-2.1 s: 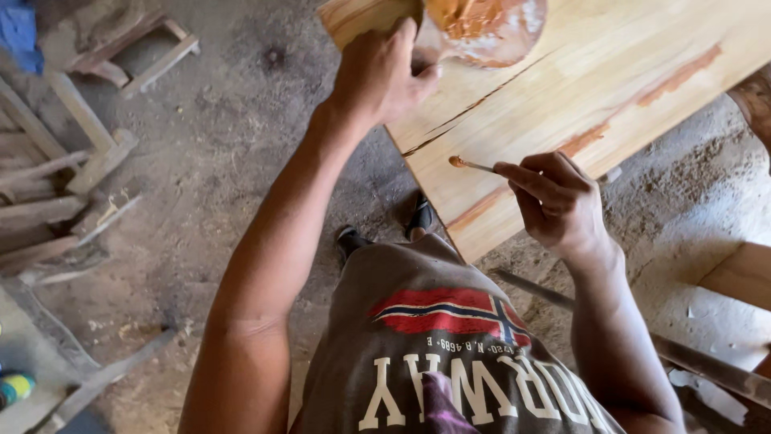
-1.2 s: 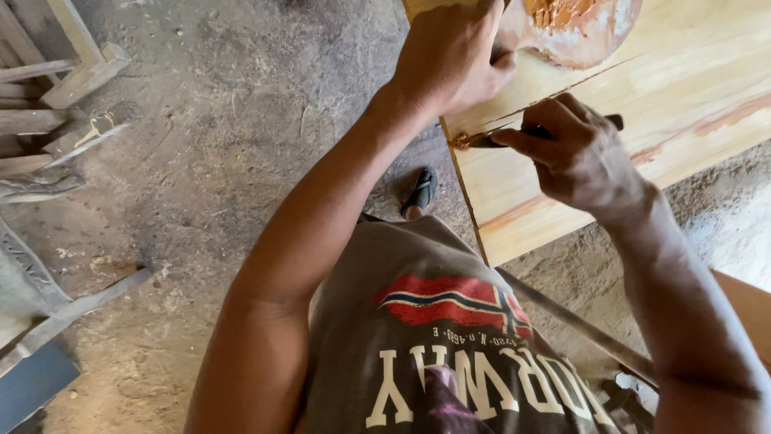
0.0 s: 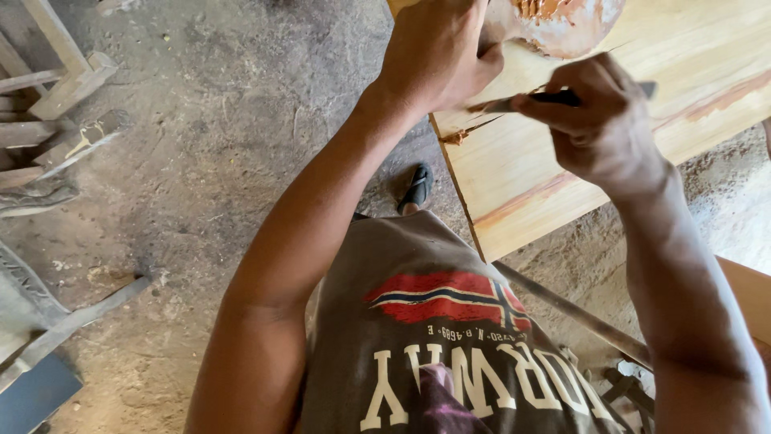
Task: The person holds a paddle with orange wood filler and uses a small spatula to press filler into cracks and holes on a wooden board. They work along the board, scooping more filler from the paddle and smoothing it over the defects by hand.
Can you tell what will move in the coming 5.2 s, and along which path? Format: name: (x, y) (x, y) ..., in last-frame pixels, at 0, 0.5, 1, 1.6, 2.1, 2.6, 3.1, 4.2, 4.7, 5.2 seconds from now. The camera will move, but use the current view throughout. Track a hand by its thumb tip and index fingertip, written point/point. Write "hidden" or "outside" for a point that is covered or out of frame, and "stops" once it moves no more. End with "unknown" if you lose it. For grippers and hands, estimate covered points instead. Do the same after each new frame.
paddle with orange filler: (559, 20) (562, 26) outside outside outside outside (561, 3) (560, 24) (560, 34) (564, 26)
small black-handled spatula: (557, 99) (526, 135) (585, 71) (563, 32) (504, 53) (622, 26) (531, 112) (539, 103) (530, 118) (529, 122)
left hand: (493, 39)/(482, 5) (486, 40)/(471, 38) (491, 40)/(469, 19) (488, 47)/(465, 25) (468, 76)/outside (487, 48)/outside (489, 32)/outside (485, 35)/(470, 21) (488, 34)/(466, 26) (486, 35)/(471, 9)
right hand: (528, 109)/(508, 112) (524, 130)/(493, 138) (602, 78)/(588, 73) (582, 40)/(566, 29) (466, 86)/(530, 8) (615, 46)/(634, 19) (522, 116)/(502, 119) (535, 101)/(503, 115) (525, 121)/(491, 130) (528, 127)/(492, 127)

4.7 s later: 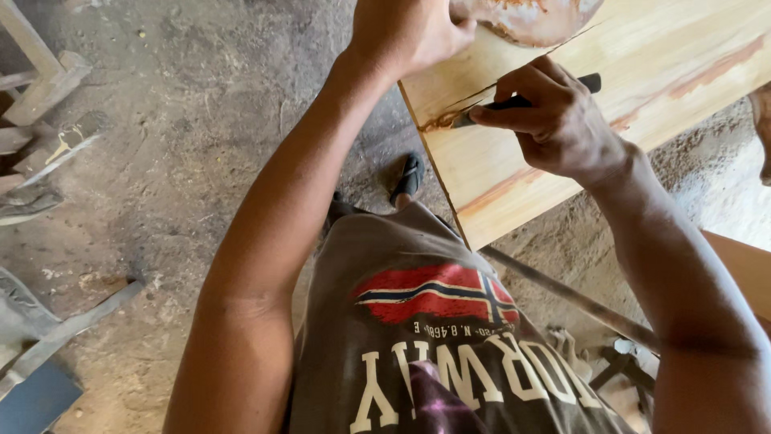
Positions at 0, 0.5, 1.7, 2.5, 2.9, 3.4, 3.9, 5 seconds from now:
paddle with orange filler: (537, 17) (540, 9) outside outside outside outside outside outside
small black-handled spatula: (512, 105) (511, 109) (509, 127) (482, 156) (513, 168) (493, 169) (485, 136) (526, 151)
left hand: (466, 19)/(444, 12) (465, 20)/outside (473, 16)/outside (466, 23)/outside (469, 15)/outside (475, 9)/outside (472, 3)/outside (466, 13)/outside
right hand: (507, 108)/(473, 119) (510, 114)/(474, 116) (510, 148)/(496, 126) (509, 167)/(492, 144) (528, 186)/(518, 163) (509, 192)/(503, 158) (499, 164)/(494, 130) (533, 179)/(535, 144)

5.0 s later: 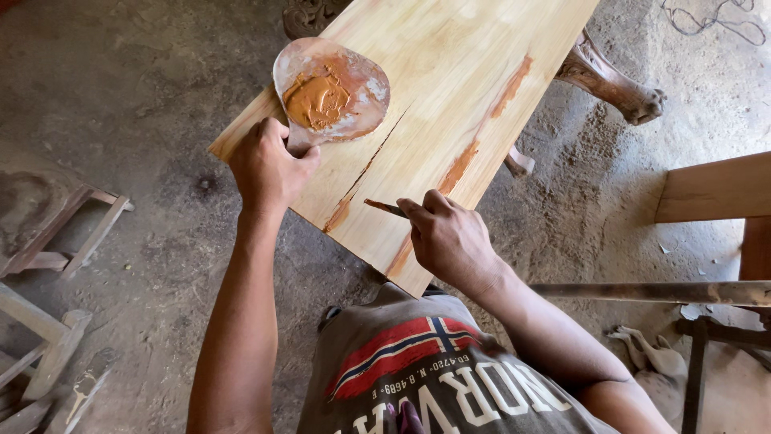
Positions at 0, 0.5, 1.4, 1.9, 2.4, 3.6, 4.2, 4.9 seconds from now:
paddle with orange filler: (329, 94) (329, 94) (345, 95) (466, 9) outside hidden hidden hidden
small black-handled spatula: (398, 211) (419, 212) (487, 127) (501, 25) (554, 8) hidden hidden hidden
left hand: (316, 150)/(286, 140) (314, 149)/(286, 141) (319, 142)/(292, 142) (436, 63)/(427, 51) (555, 15)/(550, 16) outside outside outside
right hand: (415, 226)/(401, 203) (435, 224)/(423, 204) (503, 134)/(494, 120) (518, 25)/(505, 18) (633, 51)/(638, 23) outside outside outside

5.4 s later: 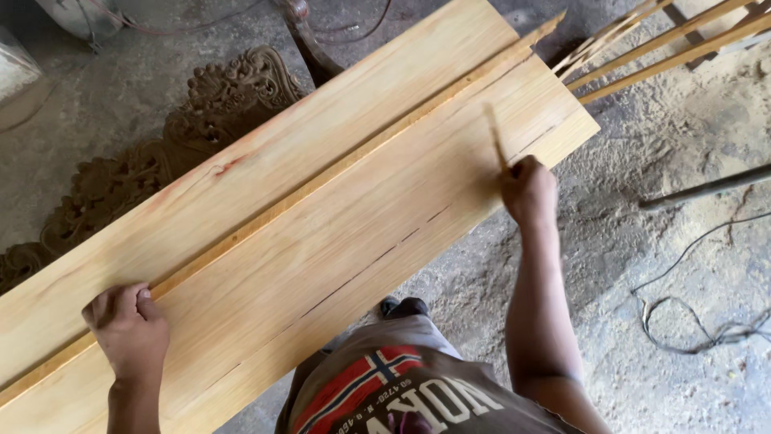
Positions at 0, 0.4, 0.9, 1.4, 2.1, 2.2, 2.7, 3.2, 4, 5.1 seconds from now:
small thin wood sliver: (498, 142) (446, 171) (389, 239) (362, 259) (220, 320) (210, 349) outside outside outside outside
left hand: (142, 294)/(146, 293) (385, 238)/(370, 208) (378, 251)/(376, 246) (357, 258)/(355, 259) (192, 333)/(181, 337) (184, 366)/(172, 371) outside outside outside outside
right hand: (504, 171)/(509, 173) (446, 221)/(451, 216) (399, 235)/(395, 220) (366, 261)/(372, 262) (318, 267)/(307, 262) (283, 310)/(270, 286) outside outside outside outside

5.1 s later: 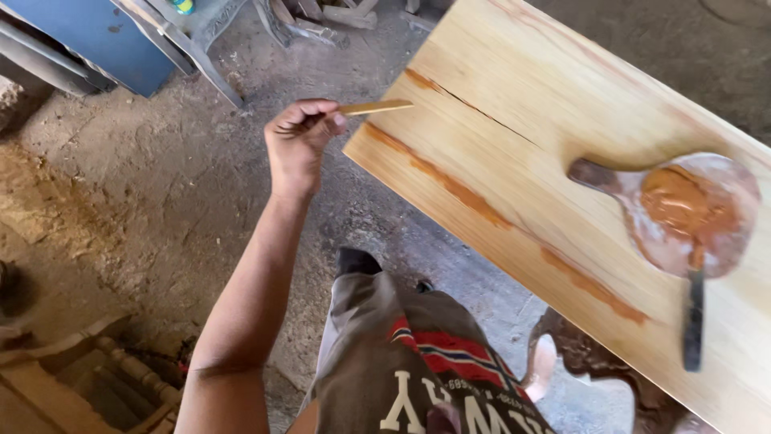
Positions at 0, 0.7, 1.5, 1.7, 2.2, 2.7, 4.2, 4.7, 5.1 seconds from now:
small thin wood sliver: (371, 107) (393, 101) (416, 117) (421, 118) (429, 126) (438, 128) (439, 126) (439, 131) (442, 135)
left hand: (340, 117)/(334, 105) (368, 98)/(370, 91) (395, 109)/(395, 103) (400, 111)/(399, 105) (408, 117)/(407, 113) (418, 119)/(413, 117) (418, 121)/(424, 105) (411, 136)/(407, 133) (409, 122)/(419, 120)
right hand: (751, 334)/(731, 318) (529, 167)/(520, 155) (540, 182)/(535, 170) (537, 181)/(532, 167) (531, 176)/(525, 163) (528, 172)/(522, 161) (525, 171)/(519, 162) (522, 170)/(520, 157) (511, 157)/(510, 142)

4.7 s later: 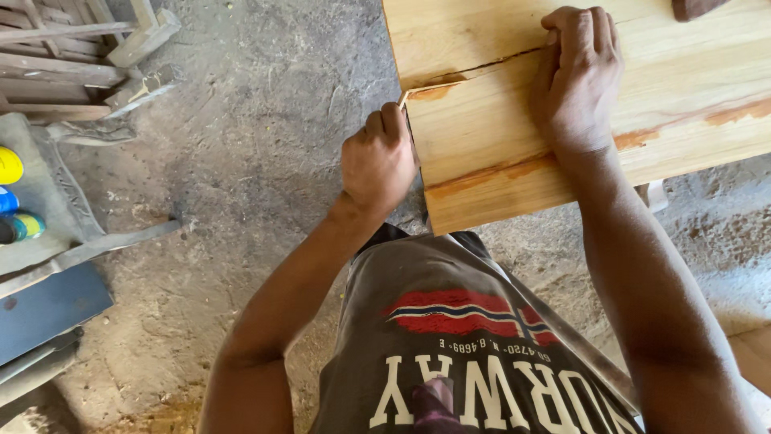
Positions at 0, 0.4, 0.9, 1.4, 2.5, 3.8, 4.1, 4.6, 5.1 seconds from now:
small thin wood sliver: (424, 89) (425, 87) (435, 83) (398, 83) (354, 138) outside (756, 99) (729, 92) (681, 97)
left hand: (401, 122)/(396, 125) (379, 109)/(388, 98) (393, 88)/(407, 89) (394, 81)/(389, 92) (356, 146)/(356, 139) (408, 68)/(414, 65) (406, 72)/(414, 72) (393, 68)/(380, 116) (427, 63)/(416, 89)
right hand: (568, 40)/(555, 30) (556, 44)/(549, 31) (480, 66)/(467, 72) (483, 76)/(460, 78) (546, 86)/(555, 69) outside (770, 106)/(770, 112) (744, 98)/(745, 105) (697, 100)/(698, 113)

